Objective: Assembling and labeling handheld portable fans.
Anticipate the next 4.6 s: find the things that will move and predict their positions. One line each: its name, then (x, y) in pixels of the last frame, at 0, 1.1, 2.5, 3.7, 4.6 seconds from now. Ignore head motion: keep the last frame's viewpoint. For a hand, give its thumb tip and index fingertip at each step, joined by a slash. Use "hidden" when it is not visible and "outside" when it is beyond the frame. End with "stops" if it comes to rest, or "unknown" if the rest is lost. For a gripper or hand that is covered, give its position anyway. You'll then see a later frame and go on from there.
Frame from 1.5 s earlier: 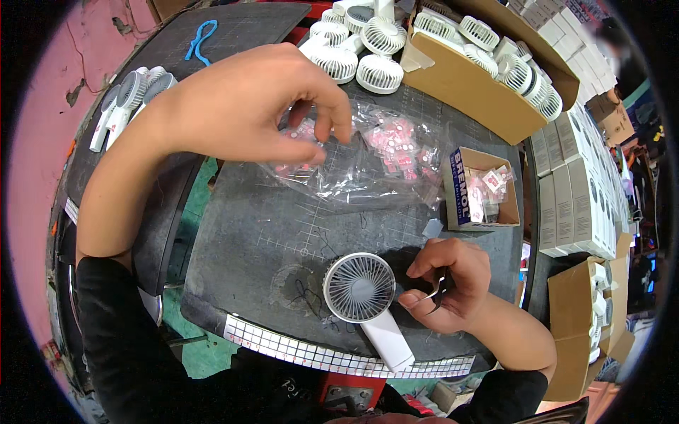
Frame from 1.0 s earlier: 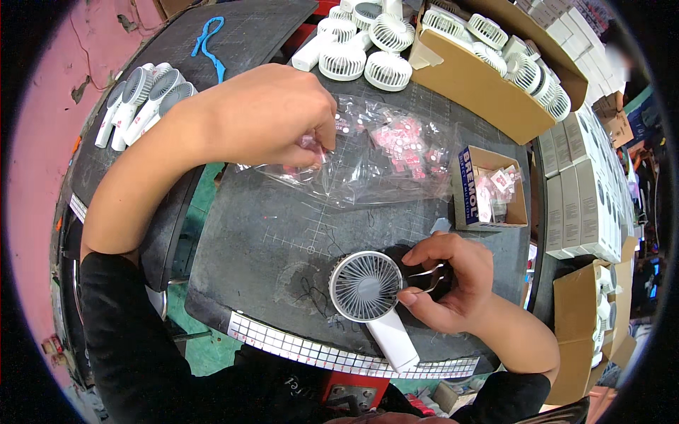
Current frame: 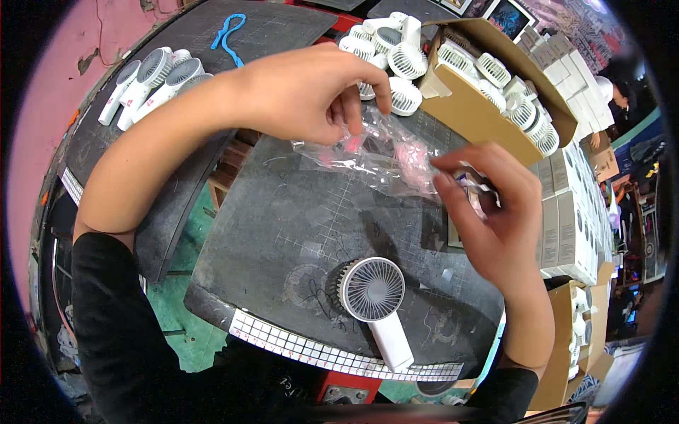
curved metal tweezers: (473, 189) (408, 155) (514, 193) (467, 293) (477, 298)
left hand: (345, 125)/(381, 110) (367, 151)/(398, 134) (364, 293)/(404, 244) (395, 290)/(404, 280) (398, 302)/(405, 292)
right hand: (445, 185)/(450, 166) (396, 167)/(405, 165) (468, 213)/(475, 214) (416, 289)/(426, 272) (418, 294)/(426, 282)

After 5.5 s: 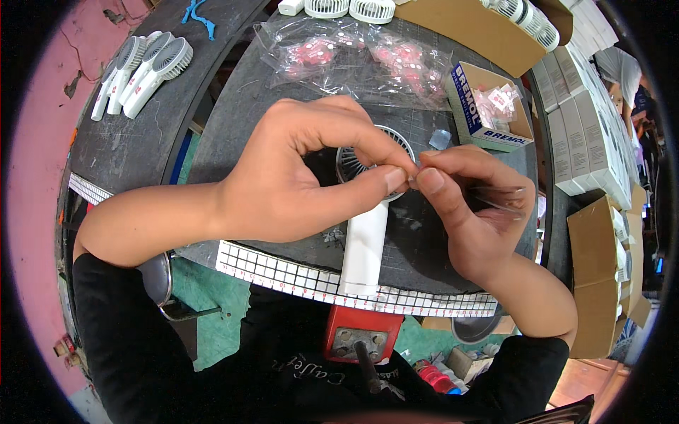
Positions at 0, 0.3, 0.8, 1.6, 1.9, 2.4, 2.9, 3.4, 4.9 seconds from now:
curved metal tweezers: (494, 198) (497, 202) (488, 227) (497, 213) (500, 210) (501, 204) stops
left hand: (381, 179)/(393, 175) (382, 186)/(396, 179) (381, 186)/(385, 178) (376, 181)/(393, 176) (378, 188)/(401, 182) (383, 193)/(403, 183) stops

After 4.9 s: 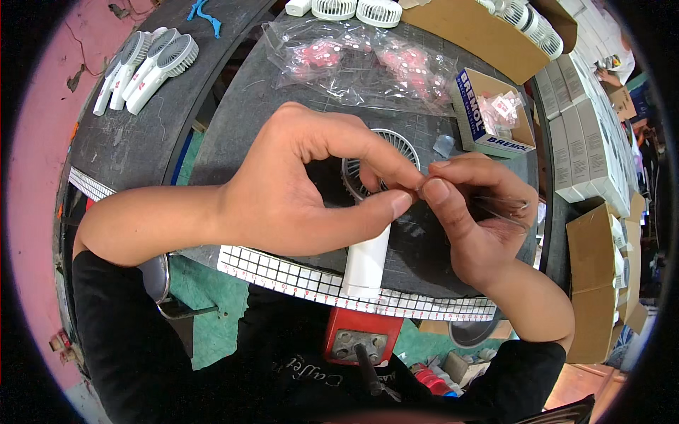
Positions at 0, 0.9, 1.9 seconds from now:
curved metal tweezers: (499, 209) (495, 223) (495, 226)

